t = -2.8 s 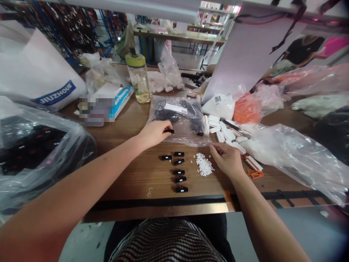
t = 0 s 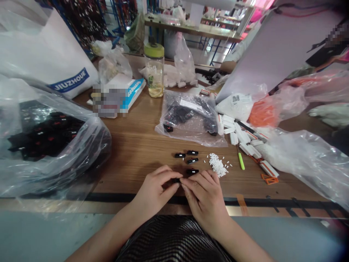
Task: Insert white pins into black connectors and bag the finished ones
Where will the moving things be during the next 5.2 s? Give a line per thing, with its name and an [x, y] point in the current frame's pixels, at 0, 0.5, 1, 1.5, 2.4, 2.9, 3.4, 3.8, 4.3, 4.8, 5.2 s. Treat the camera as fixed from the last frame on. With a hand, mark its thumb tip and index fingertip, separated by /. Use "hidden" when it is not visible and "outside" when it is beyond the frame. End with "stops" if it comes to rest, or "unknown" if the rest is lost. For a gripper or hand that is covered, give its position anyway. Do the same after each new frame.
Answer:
green-handled needle tool: [241, 160] [241, 160] [241, 160] [241, 160] [241, 160] [241, 160] [241, 160] [241, 160] [246, 165] [244, 197] [233, 194]
black connector: [176, 180] [175, 181] [178, 179] [177, 178] [174, 180] [178, 168] stops
left hand: [176, 182]/[183, 179] [175, 183]/[180, 180] [175, 180]/[177, 178] [173, 181]/[176, 177] [171, 183]/[175, 178] [172, 171]/[177, 167] [170, 170]/[172, 165] [174, 173]/[178, 164] [188, 193]/[190, 187] [192, 195]/[195, 189] [192, 196]/[195, 191]
right hand: [186, 185]/[176, 180] [185, 188]/[178, 183] [225, 157]/[223, 160] [203, 170]/[201, 173] [180, 183]/[177, 183] [224, 159]/[219, 159] [216, 138]/[210, 137] [251, 156]/[242, 153] [248, 165]/[245, 165] [251, 171]/[247, 168] [230, 196]/[225, 192]

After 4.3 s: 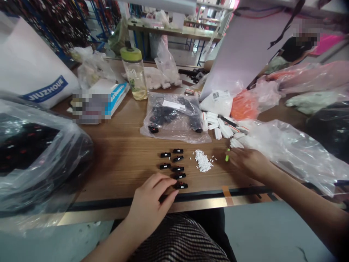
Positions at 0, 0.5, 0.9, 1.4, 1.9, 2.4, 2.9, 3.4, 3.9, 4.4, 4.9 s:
green-handled needle tool: [227, 157] [224, 188] [214, 186] [223, 187] [256, 183] [224, 182] [212, 186] [210, 190] [214, 193] [209, 192] [203, 192]
left hand: [172, 190]/[175, 184] [177, 191]/[180, 186] [177, 192]/[180, 187] [178, 192]/[180, 188] [177, 192]/[178, 189] [177, 193]/[181, 188] stops
right hand: [231, 156]/[229, 157] [232, 162]/[229, 159] [214, 188]/[210, 185] [221, 187]/[216, 185] [242, 183]/[242, 179] [219, 179]/[212, 186] [205, 183]/[198, 188] [202, 190]/[196, 193] [204, 192]/[198, 196] [203, 192]/[196, 194] [197, 190]/[192, 194]

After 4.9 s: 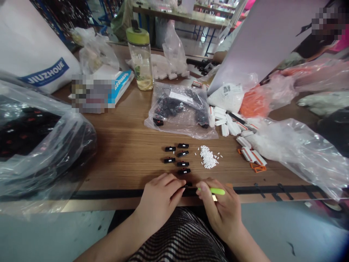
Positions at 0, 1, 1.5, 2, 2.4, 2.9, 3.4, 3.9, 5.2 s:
green-handled needle tool: [210, 190] [215, 178] [211, 179] [211, 178] [209, 180] [219, 174] [211, 165] [214, 176] [212, 176]
black connector: [183, 164] [183, 164] [183, 164] [183, 164] [183, 164] [183, 164] [184, 166] [184, 174] [184, 173]
black connector: [184, 171] [182, 175] [183, 175] [183, 174] [183, 175] [184, 178] [186, 183] stops
black connector: [187, 185] [189, 193] stops
left hand: [182, 188]/[186, 185] [177, 177]/[181, 175] [176, 177]/[181, 175] [176, 177]/[181, 175] [176, 177]/[181, 175] [179, 180]/[183, 178] [178, 168]/[183, 163] [178, 176]/[183, 172] [178, 176]/[184, 172]
right hand: [203, 187]/[198, 191] [208, 174]/[200, 177] [202, 175]/[195, 178] [203, 174]/[195, 178] [201, 176]/[195, 180] [208, 168]/[201, 174] [202, 161]/[197, 164] [206, 171]/[198, 176] [204, 173]/[197, 176]

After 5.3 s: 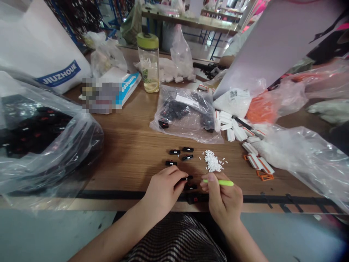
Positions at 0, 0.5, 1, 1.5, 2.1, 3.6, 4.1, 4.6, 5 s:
green-handled needle tool: [216, 182] [215, 183] [227, 178] [215, 173] [211, 174] [224, 166] [214, 165] [213, 169] [211, 169]
black connector: [171, 163] [171, 163] [171, 163] [182, 173] [183, 173] [183, 177] stops
black connector: [188, 157] [188, 157] [188, 157] [188, 157] [188, 157] [188, 157] [184, 162] [184, 166] [183, 166]
left hand: [182, 181]/[188, 177] [182, 180]/[188, 177] [182, 185]/[189, 179] [178, 175]/[183, 172] [179, 176]/[185, 171] [180, 179]/[186, 174] [181, 163]/[185, 159] [179, 168]/[184, 165] [179, 168]/[185, 165]
right hand: [208, 177]/[201, 181] [204, 178]/[198, 182] [219, 172]/[209, 177] [207, 168]/[198, 172] [202, 169]/[194, 174] [215, 163]/[208, 166] [205, 160]/[199, 162] [204, 164]/[196, 169] [202, 164]/[195, 168]

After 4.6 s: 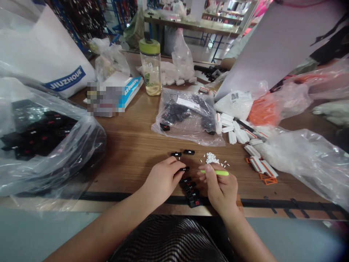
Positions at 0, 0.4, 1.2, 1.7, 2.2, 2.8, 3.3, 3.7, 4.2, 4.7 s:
green-handled needle tool: [214, 172] [213, 172] [212, 173] [205, 177] [222, 165] [219, 167] [212, 170] [210, 169] [211, 172] [206, 168]
black connector: [176, 154] [176, 154] [176, 154] [176, 154] [176, 154] [184, 169] stops
left hand: [180, 170]/[185, 168] [181, 170]/[186, 168] [180, 171]/[186, 168] [181, 172]/[185, 169] [172, 158]/[177, 151] [180, 171]/[185, 168] stops
right hand: [205, 167]/[197, 172] [203, 167]/[196, 171] [204, 167]/[195, 171] [195, 171]/[191, 179] [215, 158]/[209, 172] [212, 161]/[203, 165] [203, 165]/[196, 171] [201, 164]/[195, 170] [202, 167]/[195, 172] [196, 163]/[192, 171]

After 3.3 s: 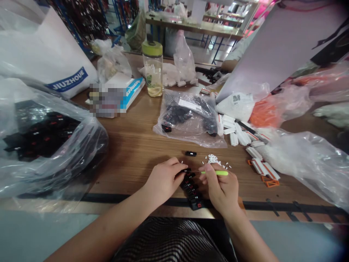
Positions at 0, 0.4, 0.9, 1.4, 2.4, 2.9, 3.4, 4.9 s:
green-handled needle tool: [214, 172] [213, 171] [213, 174] [209, 170] [217, 163] [215, 164] [214, 161] hidden
black connector: [191, 154] [191, 154] [191, 154] [191, 154] [186, 160] [187, 160] [187, 160] [187, 164]
left hand: [182, 173]/[187, 168] [182, 173]/[188, 168] [182, 173]/[188, 168] [183, 172]/[187, 169] [183, 161]/[188, 158] [183, 162]/[188, 158] [183, 162]/[187, 158] [191, 165]/[193, 163]
right hand: [206, 167]/[198, 173] [203, 166]/[197, 172] [204, 169]/[197, 174] [198, 165]/[194, 173] [208, 159]/[201, 162] [207, 159]/[199, 163] [206, 156]/[199, 161] unknown

